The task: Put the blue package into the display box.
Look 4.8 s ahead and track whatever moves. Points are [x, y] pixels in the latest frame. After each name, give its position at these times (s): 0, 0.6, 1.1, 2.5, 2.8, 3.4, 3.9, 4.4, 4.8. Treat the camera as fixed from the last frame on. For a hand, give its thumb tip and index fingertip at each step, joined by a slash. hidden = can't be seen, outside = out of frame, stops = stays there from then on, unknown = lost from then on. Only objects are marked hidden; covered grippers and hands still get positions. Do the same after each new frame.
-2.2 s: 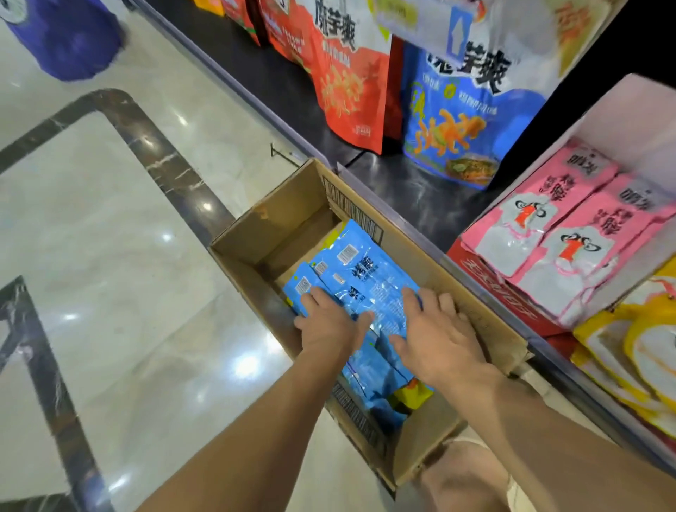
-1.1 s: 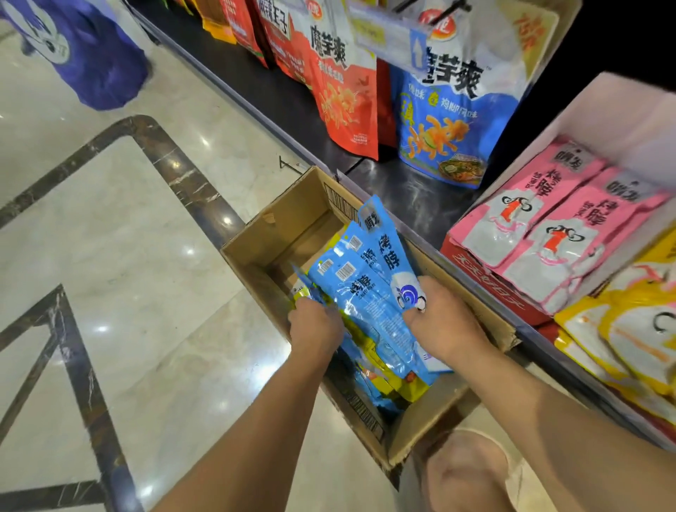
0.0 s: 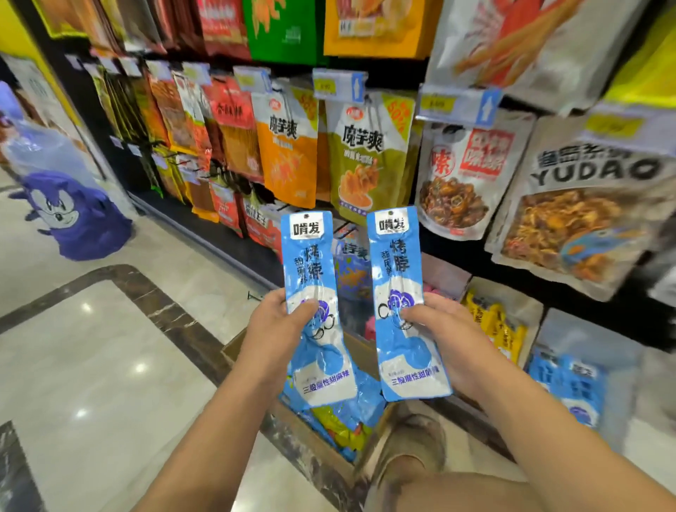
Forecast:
blue snack package: [315, 308] [473, 239] [526, 352] [582, 411] [575, 403] stops
blue snack package: [405, 306] [637, 308] outside outside [671, 466] [542, 386] [536, 391] stops
left hand: [316, 303]/[312, 295] [482, 230]/[473, 217] [540, 347]/[530, 336] [592, 404]/[570, 396] [560, 351]/[552, 334] [531, 354]/[526, 339] [537, 358]/[530, 339] [533, 336]/[520, 307] [413, 296]/[395, 272]
right hand: [401, 316]/[394, 308] [623, 306]/[601, 290] [661, 422]/[646, 408] outside [664, 457]/[651, 449] [542, 379]/[556, 385] [558, 383]/[573, 387] [572, 363]/[597, 339] [455, 298]/[475, 266]

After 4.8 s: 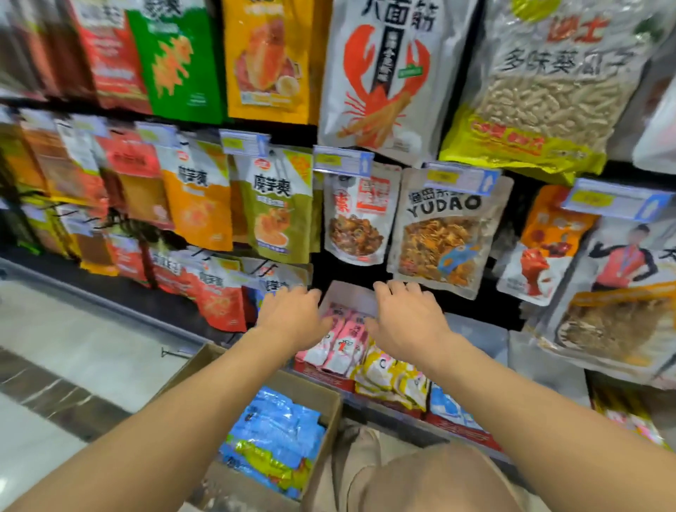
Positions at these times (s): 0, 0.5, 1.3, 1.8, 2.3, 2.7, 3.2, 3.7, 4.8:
blue snack package: hidden hidden [246, 424] [247, 437] [245, 435] [237, 417] [221, 380] [234, 331] [502, 293]
blue snack package: hidden hidden [265, 400] [265, 400] [267, 407] [268, 401] [272, 368] [308, 319] [598, 386]
left hand: [333, 317]/[315, 298] [239, 374]/[223, 364] [275, 404]/[233, 417] [251, 422]/[213, 416] [246, 423]/[225, 418] [237, 404]/[217, 398] [234, 368]/[213, 362] [225, 313]/[232, 302] [528, 288]/[528, 260]
right hand: [365, 312]/[378, 283] [270, 372]/[281, 347] [284, 414]/[289, 391] [281, 418]/[287, 397] [292, 420]/[287, 409] [290, 406]/[282, 397] [288, 370]/[277, 357] [308, 316]/[297, 315] [572, 351]/[538, 347]

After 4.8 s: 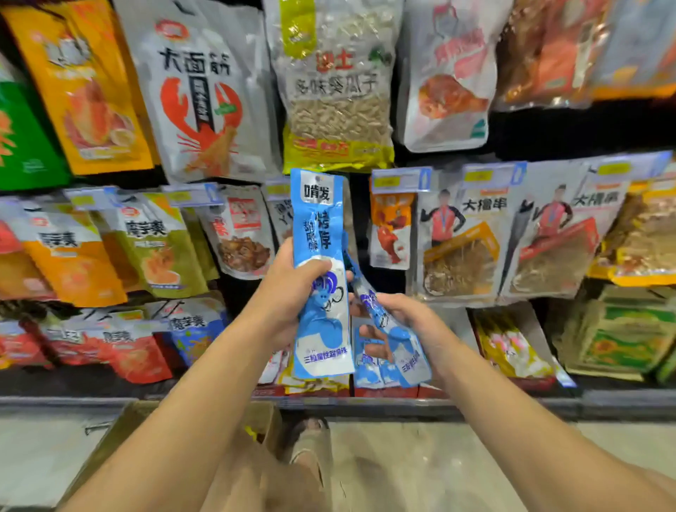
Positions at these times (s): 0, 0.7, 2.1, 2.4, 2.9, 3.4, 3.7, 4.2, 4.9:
blue snack package: [320, 274] [385, 354] [398, 358] stops
blue snack package: [389, 322] [458, 369] [435, 365] [395, 346] [367, 358] [369, 364] stops
left hand: [332, 266]/[332, 244] [393, 342]/[391, 332] [363, 328]/[352, 319] [352, 337]/[349, 328] [351, 337]/[348, 329] [346, 327]/[337, 317] [297, 314]/[286, 307] [175, 327]/[158, 314] [141, 441]/[126, 450]
right hand: [368, 303]/[349, 307] [454, 375]/[438, 370] [429, 365]/[424, 360] [392, 351]/[388, 344] [365, 354]/[374, 347] [369, 338]/[377, 326] [324, 323]/[334, 306] [196, 328]/[205, 300] [174, 426]/[180, 404]

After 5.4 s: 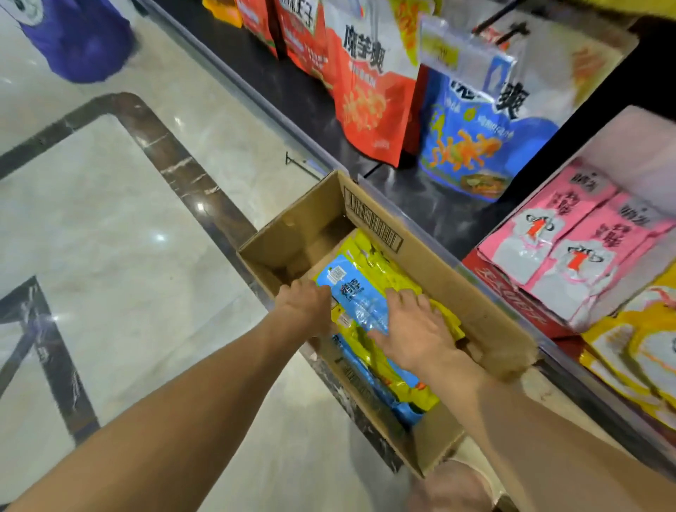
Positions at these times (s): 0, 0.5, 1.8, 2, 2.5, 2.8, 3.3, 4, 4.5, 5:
blue snack package: [368, 375] [368, 375] [366, 299] [370, 292] [416, 269] [631, 367] hidden hidden outside outside
blue snack package: [370, 315] [370, 315] [380, 293] [416, 283] [617, 283] outside hidden hidden outside outside
left hand: [340, 326]/[322, 297] [336, 329]/[327, 305] [384, 250]/[362, 240] [383, 234]/[357, 224] [441, 72]/[367, 53] unknown
right hand: [368, 327]/[389, 287] [391, 339]/[401, 305] [372, 313]/[372, 285] [402, 301]/[402, 289] [629, 355]/[597, 317] unknown

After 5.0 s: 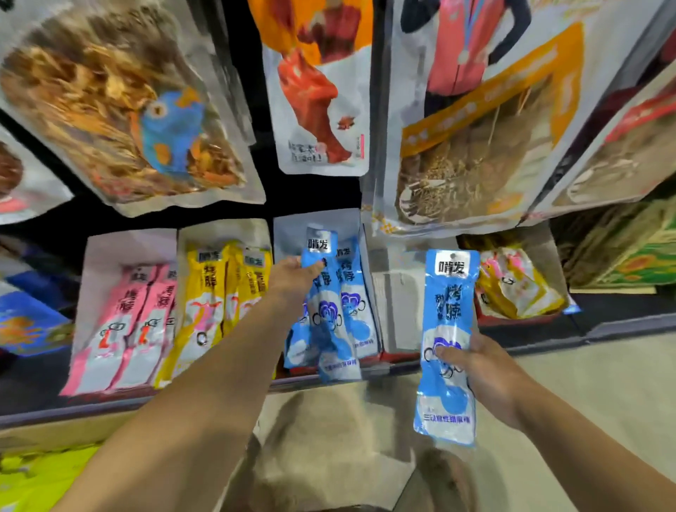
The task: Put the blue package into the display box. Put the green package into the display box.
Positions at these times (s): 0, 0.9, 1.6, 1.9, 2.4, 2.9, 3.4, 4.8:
blue snack package: [330, 306] [355, 303] [355, 303] [355, 303] [355, 303] [355, 303] hidden hidden
blue snack package: [448, 346] [408, 321] [303, 304] [293, 313] [293, 313] [293, 313] [293, 313] hidden
left hand: [323, 265]/[319, 266] [282, 265]/[268, 249] [279, 278]/[273, 271] [272, 274]/[262, 269] [82, 353]/[54, 327] outside outside outside
right hand: [436, 351]/[429, 337] [395, 320]/[393, 307] [297, 298]/[306, 295] [301, 293]/[325, 291] [165, 346]/[201, 281] outside outside [95, 480]/[87, 467]

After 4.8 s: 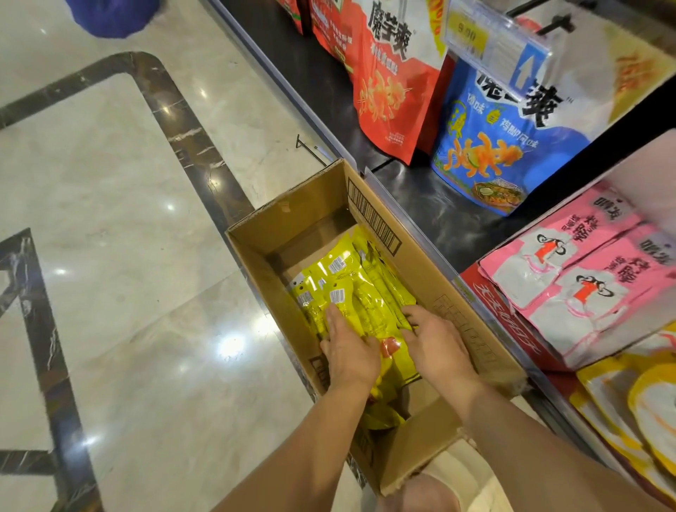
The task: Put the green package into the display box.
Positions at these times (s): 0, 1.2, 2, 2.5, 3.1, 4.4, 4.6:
yellow-green snack package: [354, 338] [309, 322] hidden hidden hidden outside outside
yellow-green snack package: [393, 301] [632, 379] hidden hidden hidden outside outside
left hand: [369, 337]/[331, 297] [322, 255]/[325, 227] unknown
right hand: [403, 331]/[401, 309] outside/[648, 384] unknown

